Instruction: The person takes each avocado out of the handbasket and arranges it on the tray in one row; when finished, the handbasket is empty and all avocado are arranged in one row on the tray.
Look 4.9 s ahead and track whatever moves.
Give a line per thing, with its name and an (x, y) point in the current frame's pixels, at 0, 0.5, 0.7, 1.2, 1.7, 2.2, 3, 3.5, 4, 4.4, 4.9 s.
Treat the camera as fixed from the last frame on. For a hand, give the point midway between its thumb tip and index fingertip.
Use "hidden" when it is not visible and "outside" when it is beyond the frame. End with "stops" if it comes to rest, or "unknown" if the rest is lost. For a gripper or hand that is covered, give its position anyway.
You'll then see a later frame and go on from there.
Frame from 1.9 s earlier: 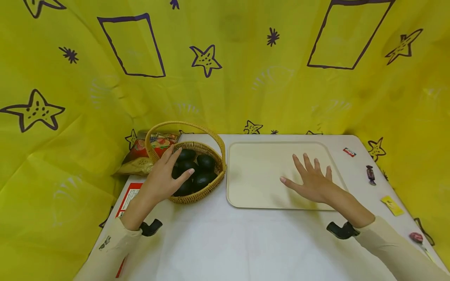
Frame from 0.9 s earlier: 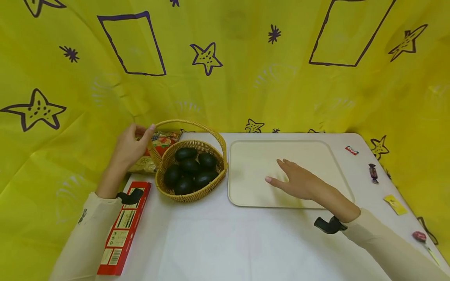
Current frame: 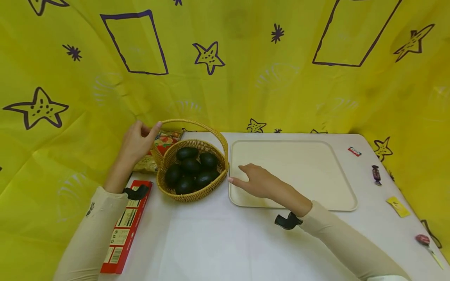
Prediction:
right hand: (238, 173) (209, 178) (201, 179) (189, 188) (186, 189) (189, 189) (189, 190) (190, 189) (194, 189) (190, 189) (189, 189)

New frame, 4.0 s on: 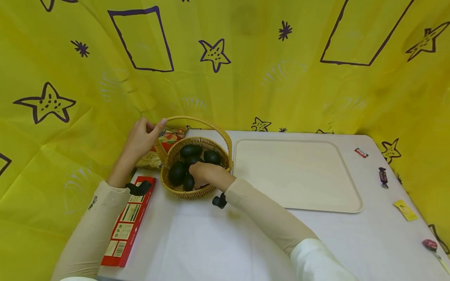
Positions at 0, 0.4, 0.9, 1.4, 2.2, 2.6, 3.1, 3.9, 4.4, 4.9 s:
dark green avocado: (188, 183) (188, 182) (187, 183) (189, 178) (225, 173) (250, 168) (248, 162) (240, 161) stops
right hand: (197, 186) (194, 186) (193, 187) (190, 177) (229, 174) (254, 168) (251, 162) (243, 161) (246, 160) (248, 162)

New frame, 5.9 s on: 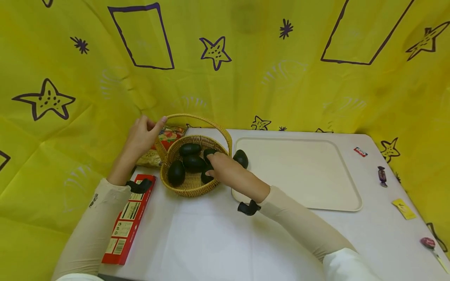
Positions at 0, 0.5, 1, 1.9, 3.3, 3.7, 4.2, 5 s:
dark green avocado: (210, 155) (208, 156) (206, 157) (204, 157) (200, 156) (199, 159) (208, 163) (247, 167)
right hand: (210, 166) (208, 156) (213, 155) (210, 157) (205, 153) (201, 159) (213, 164) (254, 169)

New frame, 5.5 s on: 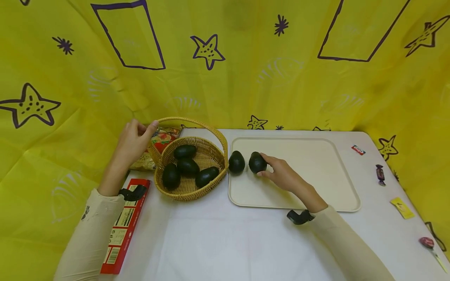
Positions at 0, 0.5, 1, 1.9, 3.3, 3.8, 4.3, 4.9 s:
right hand: (262, 164) (259, 163) (258, 164) (254, 162) (180, 174) (174, 181) stops

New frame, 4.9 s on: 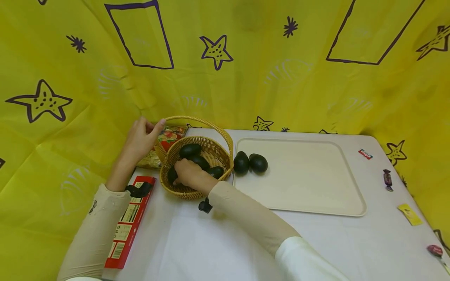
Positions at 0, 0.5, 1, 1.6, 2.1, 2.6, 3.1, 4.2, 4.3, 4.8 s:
dark green avocado: (173, 176) (172, 176) (173, 175) (174, 171) (188, 166) (202, 169) (234, 171) (279, 164) stops
right hand: (178, 180) (178, 181) (179, 181) (179, 172) (191, 165) (208, 168) (239, 172) (286, 163) (286, 163) (282, 165)

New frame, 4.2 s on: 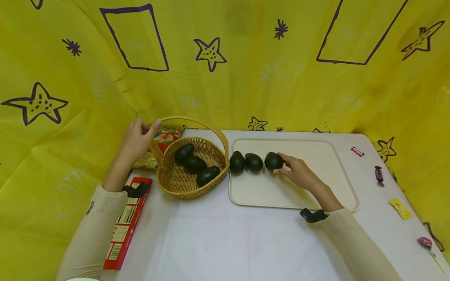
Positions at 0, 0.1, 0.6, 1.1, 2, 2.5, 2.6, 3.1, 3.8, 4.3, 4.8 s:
dark green avocado: (207, 176) (207, 176) (207, 176) (207, 176) (207, 176) (207, 176) (207, 176) (198, 171) (198, 169) stops
right hand: (281, 161) (280, 162) (277, 163) (278, 163) (232, 179) (206, 177) (206, 178) (205, 180) (207, 179) stops

